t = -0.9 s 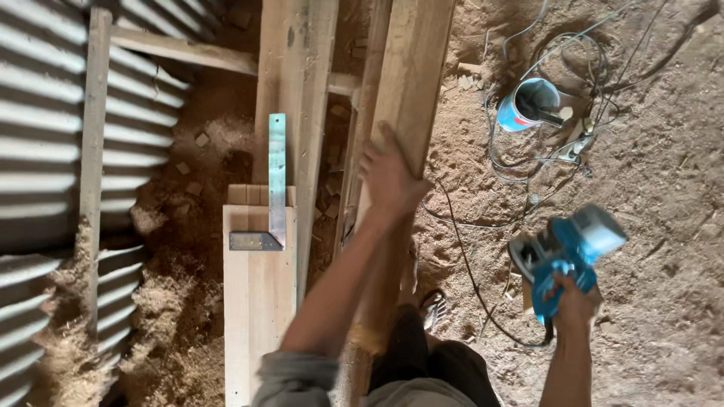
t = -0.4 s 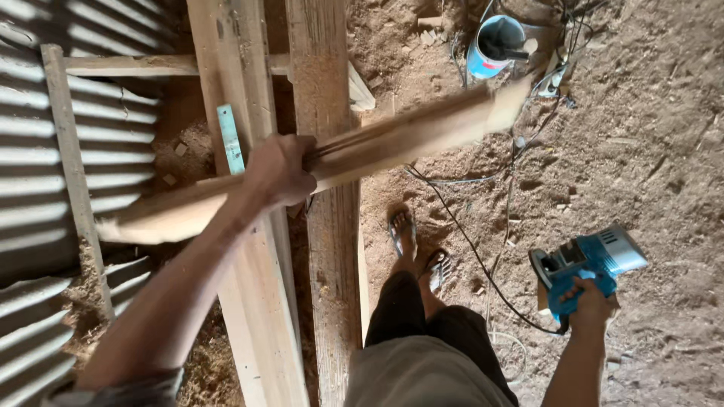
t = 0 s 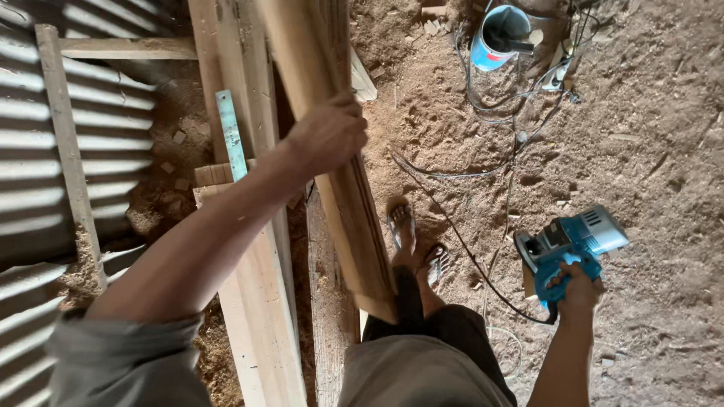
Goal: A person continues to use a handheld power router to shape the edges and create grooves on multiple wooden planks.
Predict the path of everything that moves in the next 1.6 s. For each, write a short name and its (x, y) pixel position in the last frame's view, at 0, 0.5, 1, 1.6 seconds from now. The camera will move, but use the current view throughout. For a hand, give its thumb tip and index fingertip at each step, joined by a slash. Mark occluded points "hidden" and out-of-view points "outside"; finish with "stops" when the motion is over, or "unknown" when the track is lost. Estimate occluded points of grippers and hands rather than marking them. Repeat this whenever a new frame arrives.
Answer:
blue and silver power router: (571, 245) (547, 213) (508, 63) (435, 149)
two-tone brown grooved wooden plank: (320, 124) (350, 98) (344, 58) (359, 120)
left hand: (342, 152)/(347, 148) (386, 175)/(385, 159) (381, 111)/(350, 77) (334, 110)/(331, 102)
right hand: (561, 266)/(572, 276) (532, 251)/(547, 249) (499, 141)/(508, 129) (418, 244)/(433, 232)

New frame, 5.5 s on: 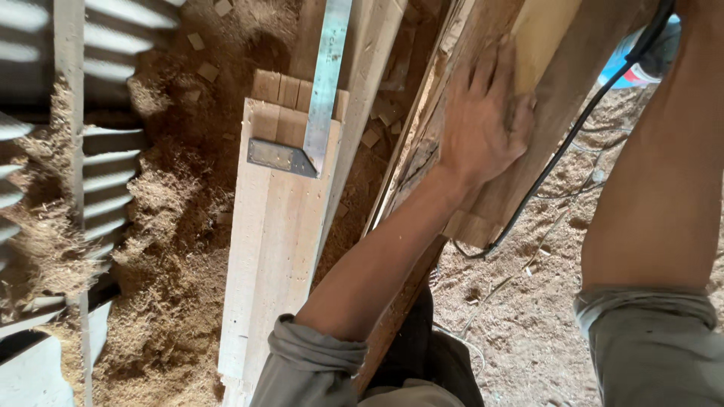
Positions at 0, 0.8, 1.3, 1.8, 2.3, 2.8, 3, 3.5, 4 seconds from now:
blue and silver power router: hidden hidden hidden outside (646, 196) (610, 190) (602, 198) stops
two-tone brown grooved wooden plank: (551, 57) outside outside outside outside (538, 31) (578, 20) outside (667, 74)
left hand: (534, 102)/(515, 43) (526, 112)/(505, 55) (526, 102)/(503, 45) (530, 99)/(515, 51) (540, 114)/(522, 62) (533, 115)/(515, 57) (552, 125)/(562, 66) (536, 129)/(522, 44) (578, 366)/(533, 195)

